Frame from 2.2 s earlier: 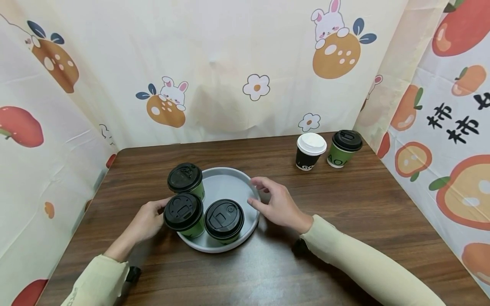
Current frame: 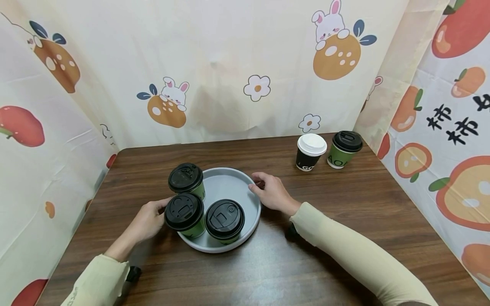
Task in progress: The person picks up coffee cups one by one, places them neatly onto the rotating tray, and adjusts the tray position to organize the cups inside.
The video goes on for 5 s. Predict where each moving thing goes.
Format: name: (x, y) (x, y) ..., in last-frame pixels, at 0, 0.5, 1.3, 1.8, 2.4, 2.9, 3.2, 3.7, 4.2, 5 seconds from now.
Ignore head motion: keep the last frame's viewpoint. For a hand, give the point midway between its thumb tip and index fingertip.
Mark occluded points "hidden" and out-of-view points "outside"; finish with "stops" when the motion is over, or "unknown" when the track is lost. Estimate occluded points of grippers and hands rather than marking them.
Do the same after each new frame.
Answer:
green cup with black lid: (188, 182) (188, 182) (188, 182) (188, 181) (190, 181) (192, 179) (193, 179) (196, 177) stops
green cup with black lid: (186, 216) (186, 216) (186, 216) (185, 215) (184, 214) (183, 212) (182, 209) (180, 207) (180, 206) (180, 203)
green cup with black lid: (225, 222) (225, 222) (225, 222) (224, 222) (221, 224) (218, 225) (216, 225) (212, 225) (210, 225) (208, 225)
left hand: (177, 204) (177, 204) (178, 203) (178, 202) (171, 199) (169, 199) (169, 200) (168, 202) (162, 201) (159, 203)
right hand: (250, 181) (249, 182) (249, 184) (250, 184) (251, 187) (253, 190) (254, 192) (256, 196) (256, 196) (258, 200)

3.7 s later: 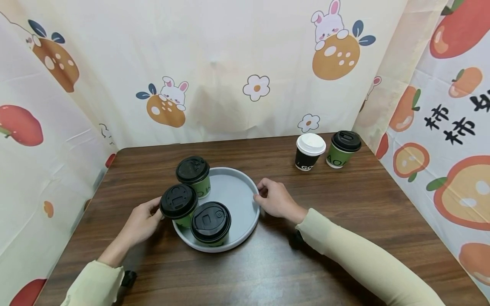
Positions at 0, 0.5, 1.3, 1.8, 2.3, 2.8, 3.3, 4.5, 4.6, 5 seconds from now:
green cup with black lid: (195, 177) (196, 176) (198, 175) (200, 174) (202, 173) (205, 172) (208, 171) (215, 170) stops
green cup with black lid: (180, 207) (180, 205) (179, 202) (180, 201) (180, 199) (181, 195) (182, 191) (186, 184) stops
green cup with black lid: (211, 224) (210, 225) (207, 225) (205, 224) (202, 224) (199, 223) (195, 222) (188, 218) stops
right hand: (255, 195) (256, 196) (257, 200) (258, 202) (258, 203) (259, 206) (259, 212) (255, 222) stops

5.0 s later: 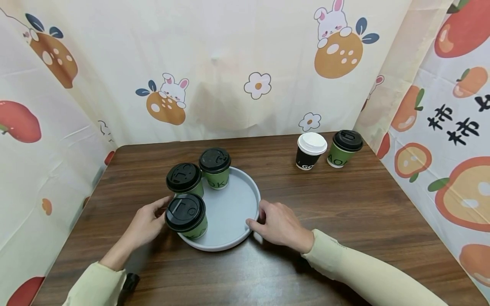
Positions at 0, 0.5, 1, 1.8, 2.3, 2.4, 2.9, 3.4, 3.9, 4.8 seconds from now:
right hand: (255, 223) (255, 224) (255, 224) (263, 211) (271, 198) (273, 196) (279, 188) (285, 182) (293, 178) (308, 168)

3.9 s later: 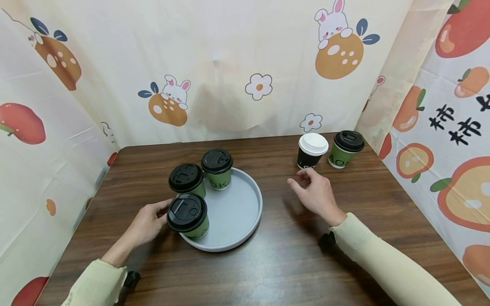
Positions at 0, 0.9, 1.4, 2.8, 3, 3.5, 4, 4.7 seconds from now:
right hand: (294, 179) (309, 169) (316, 163) (317, 157) stops

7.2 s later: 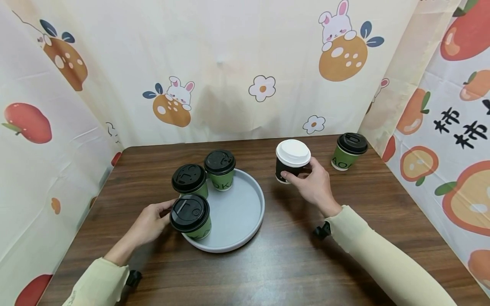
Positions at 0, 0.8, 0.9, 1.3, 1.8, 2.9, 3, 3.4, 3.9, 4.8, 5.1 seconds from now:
black cup with white lid: (292, 162) (283, 166) (283, 167) (280, 169) (276, 172) (268, 178) (267, 179) (263, 181) (259, 185) (250, 193) (247, 197)
right hand: (291, 166) (283, 172) (282, 172) (280, 175) (277, 178) (269, 185) (268, 186) (264, 188) (258, 193) (251, 202) (248, 205)

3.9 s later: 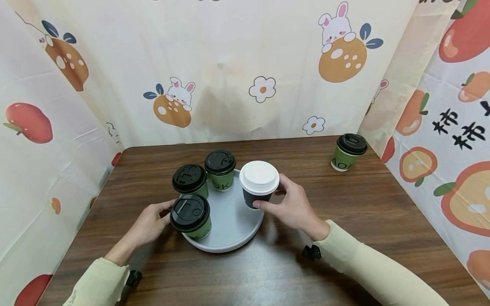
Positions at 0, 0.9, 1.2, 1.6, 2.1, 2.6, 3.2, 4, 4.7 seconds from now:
black cup with white lid: (259, 185) (250, 193) (248, 197) (244, 201) (240, 207) (236, 212) (234, 216) stops
right hand: (258, 193) (251, 202) (249, 205) (246, 209) (243, 216) (239, 220) (237, 224) (237, 227) (241, 224)

